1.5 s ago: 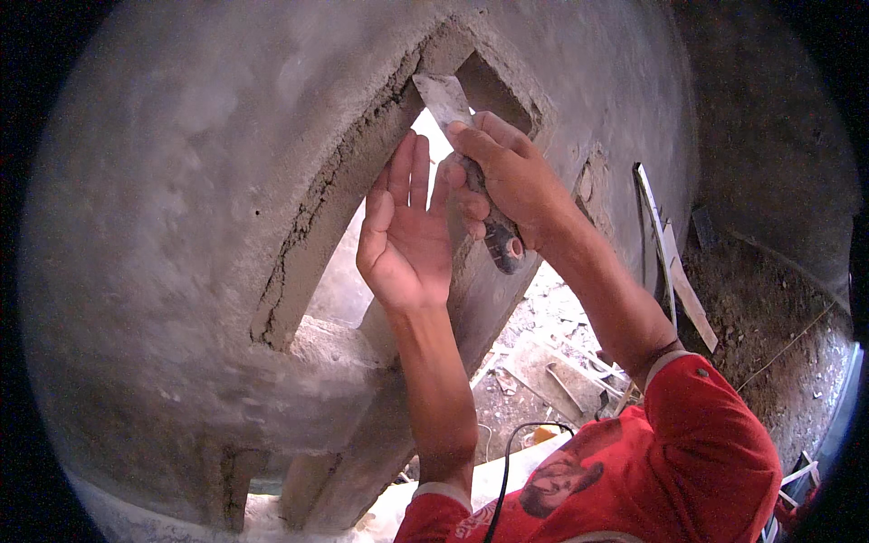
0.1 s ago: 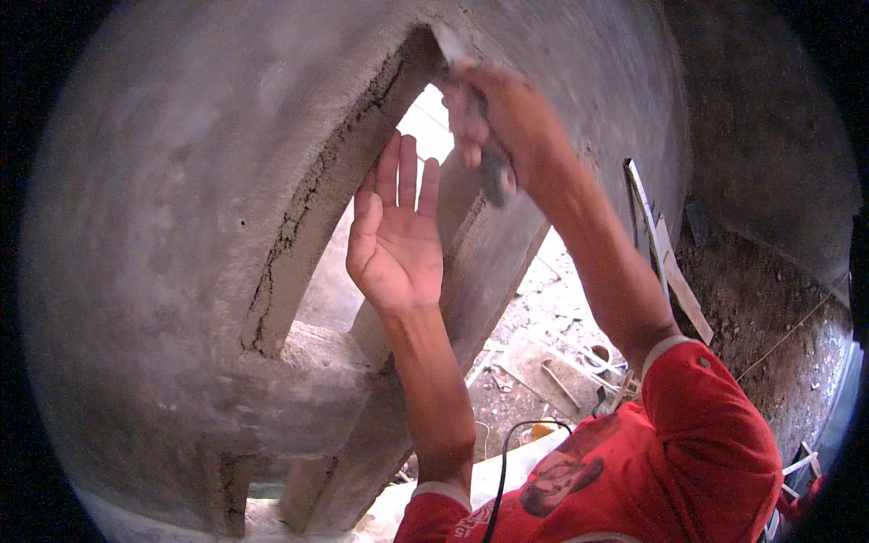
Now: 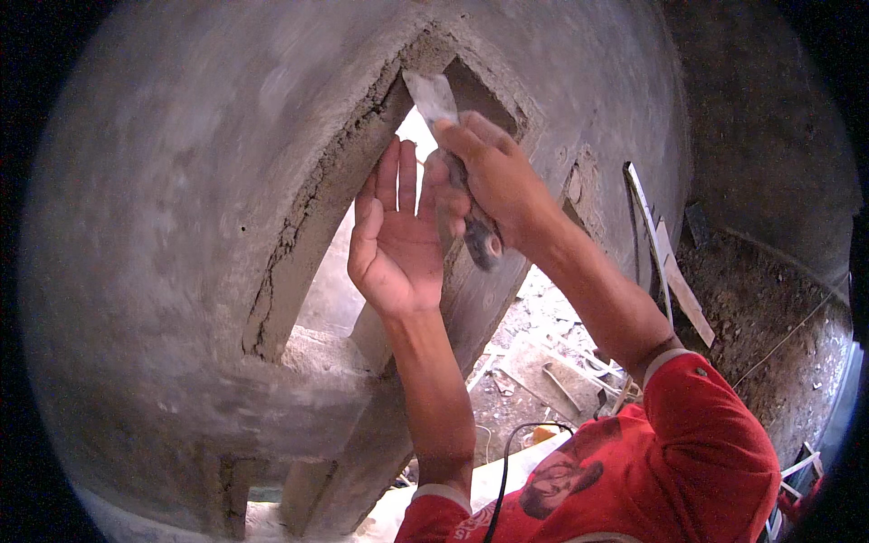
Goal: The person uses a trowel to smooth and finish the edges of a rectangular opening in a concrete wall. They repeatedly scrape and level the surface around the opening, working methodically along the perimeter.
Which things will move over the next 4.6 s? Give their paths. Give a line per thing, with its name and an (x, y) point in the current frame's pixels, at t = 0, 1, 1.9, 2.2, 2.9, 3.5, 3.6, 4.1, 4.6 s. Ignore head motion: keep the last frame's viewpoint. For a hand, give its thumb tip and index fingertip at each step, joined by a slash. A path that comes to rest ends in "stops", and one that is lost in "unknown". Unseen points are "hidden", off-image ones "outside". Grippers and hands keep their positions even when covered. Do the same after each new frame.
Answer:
small metal trowel with dark handle: (444, 115) (535, 118) (509, 28) (508, 37) (485, 44) (473, 52) (461, 52) (484, 66) (495, 60)
left hand: (364, 200)/(372, 153) (382, 189)/(390, 143) (408, 147)/(420, 109) (410, 144)/(421, 109) (403, 151)/(413, 113) (407, 152)/(416, 111) (405, 153)/(415, 112) (403, 155)/(416, 112) (399, 157)/(414, 112)
right hand: (441, 114)/(439, 131) (539, 102)/(529, 114) (508, 18)/(524, 21) (503, 24)/(514, 23) (479, 31)/(499, 35) (477, 36)/(487, 35) (470, 38)/(479, 35) (486, 49)/(501, 51) (491, 48)/(511, 53)

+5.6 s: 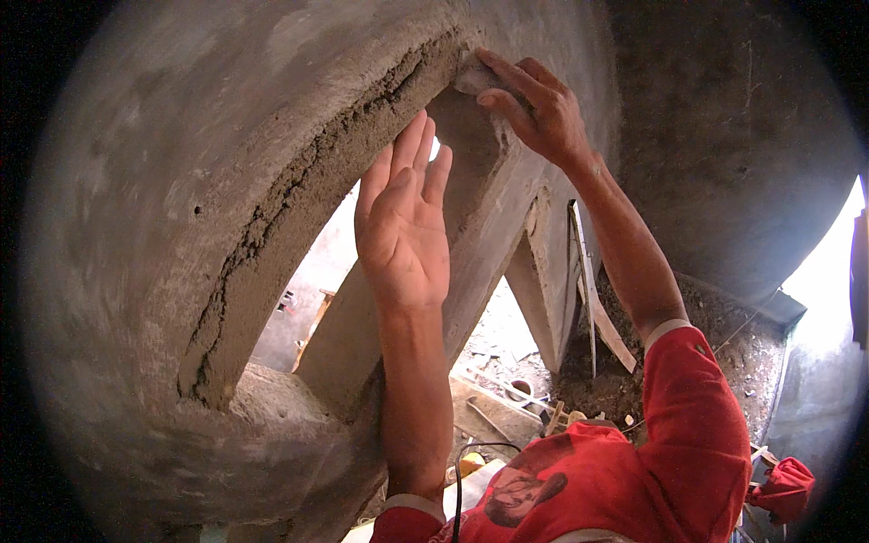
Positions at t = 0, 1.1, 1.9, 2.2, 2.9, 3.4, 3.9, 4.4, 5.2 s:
small metal trowel with dark handle: (483, 80) (461, 63) (449, 74) (465, 52) (457, 63) (475, 88) (463, 90) stops
left hand: (383, 175)/(401, 118) (388, 183)/(398, 127) (403, 171)/(394, 123) (404, 169)/(399, 125) (409, 170)/(399, 120) (390, 176)/(393, 124) (375, 184)/(397, 127) (384, 182)/(392, 125) (392, 177)/(391, 123)
right hand: (484, 100)/(484, 54) (464, 90)/(478, 57) (447, 86)/(457, 48) (452, 74)/(467, 31) (449, 87)/(451, 35) (476, 109)/(476, 60) (463, 112)/(462, 60) (467, 118)/(467, 66) (465, 117)/(465, 67)

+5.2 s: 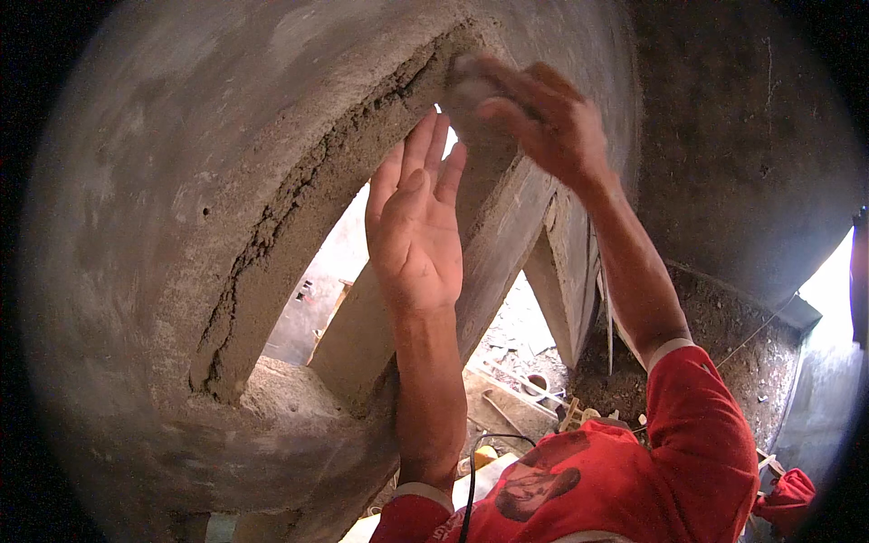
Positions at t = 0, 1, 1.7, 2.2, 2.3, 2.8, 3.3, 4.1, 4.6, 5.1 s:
small metal trowel with dark handle: (479, 90) (495, 89) (518, 75) (503, 68) (481, 75) (498, 72) (500, 73) (467, 91) (451, 106) (471, 117)
left hand: (402, 176)/(402, 120) (395, 185)/(410, 122) (400, 181)/(406, 121) (399, 186)/(410, 122) (396, 185)/(411, 120) (394, 189)/(410, 123) (405, 191)/(416, 127) (397, 195)/(408, 133) (392, 183)/(401, 130) (399, 194)/(404, 137)
right hand: (479, 112)/(477, 61) (492, 107)/(502, 63) (509, 91)/(519, 50) (492, 95)/(491, 43) (483, 98)/(481, 45) (489, 99)/(486, 48) (497, 92)/(500, 48) (475, 109)/(470, 55) (465, 128)/(456, 66) (465, 150)/(463, 84)

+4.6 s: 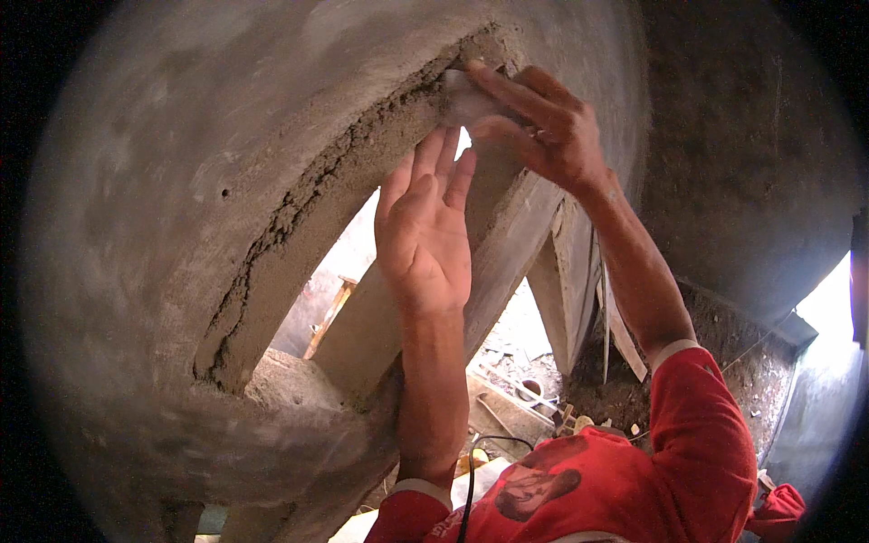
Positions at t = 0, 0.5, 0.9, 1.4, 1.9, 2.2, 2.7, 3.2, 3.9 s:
small metal trowel with dark handle: (474, 105) (494, 118) (484, 113) (495, 103) (457, 136) (461, 142) (479, 138) (458, 137) (492, 129)
left hand: (414, 177)/(423, 125) (420, 188)/(426, 132) (419, 186)/(427, 130) (417, 186)/(425, 133) (409, 199)/(420, 147) (381, 234)/(393, 174) (374, 238)/(396, 178) (370, 236)/(391, 175) (367, 239)/(390, 179)
right hand: (486, 128)/(482, 65) (485, 150)/(488, 84) (483, 143)/(481, 79) (491, 137)/(485, 75) (472, 163)/(467, 100) (470, 173)/(471, 110) (472, 171)/(475, 104) (468, 171)/(464, 100) (486, 160)/(489, 94)

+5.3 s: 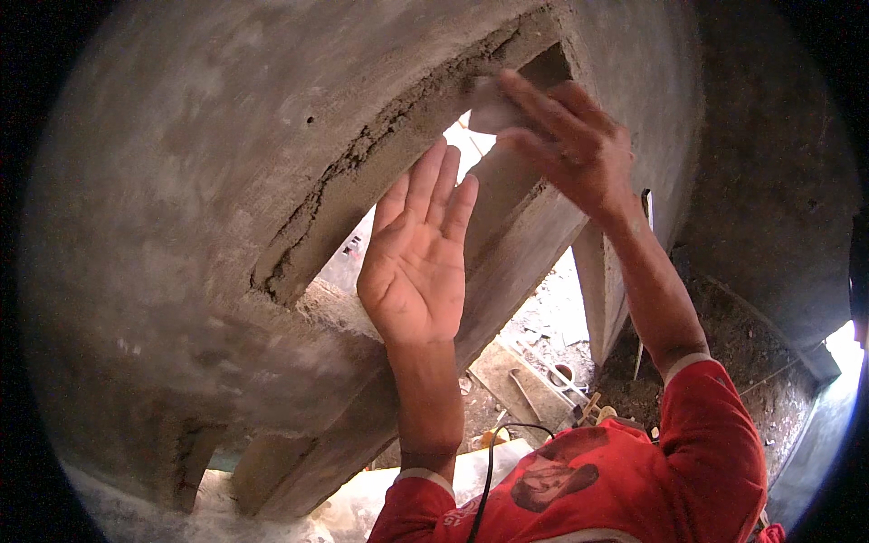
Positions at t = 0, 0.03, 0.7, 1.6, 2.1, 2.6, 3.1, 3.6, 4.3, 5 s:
small metal trowel with dark handle: (500, 111) (515, 107) (519, 93) (499, 78) (451, 102) (502, 83) (455, 108) (444, 125) (368, 183) (331, 203)
left hand: (390, 223)/(417, 155) (390, 222)/(417, 153) (380, 214)/(407, 144) (376, 224)/(398, 155) (375, 234)/(394, 157) (376, 229)/(392, 159) unknown
right hand: (503, 144)/(501, 83) (511, 139)/(513, 78) (506, 132)/(509, 73) (490, 122)/(488, 55) (477, 135)/(469, 71) (499, 116)/(498, 54) (477, 141)/(467, 76) (469, 157)/(459, 85) (406, 207)/(382, 138) (375, 224)/(339, 158)

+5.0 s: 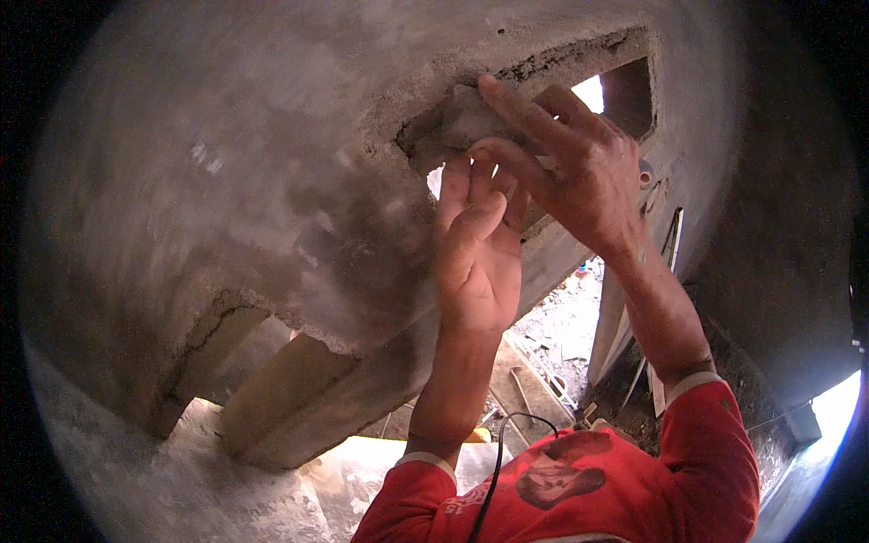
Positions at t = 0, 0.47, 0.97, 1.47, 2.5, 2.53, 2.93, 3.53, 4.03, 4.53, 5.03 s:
small metal trowel with dark handle: (474, 122) (507, 106) (531, 143) (519, 136) (437, 190) (452, 185) (566, 115) (534, 118) (477, 138) (529, 109) (578, 106)
left hand: (494, 200)/(482, 138) (485, 210)/(472, 140) (516, 247)/(506, 191) (491, 245)/(470, 173) (476, 257)/(479, 183) (472, 255)/(475, 180) (488, 214)/(485, 139) (476, 209)/(477, 139) (470, 218)/(476, 146) (469, 215)/(472, 143) (494, 195)/(497, 129)
right hand: (505, 154)/(501, 84) (510, 150)/(506, 80) (541, 173)/(550, 117) (520, 171)/(527, 108) (483, 206)/(475, 142) (491, 203)/(486, 138) (561, 149)/(575, 95) (538, 152)/(544, 92) (507, 167)/(508, 99) (526, 151)/(531, 89) (579, 138)/(595, 91)

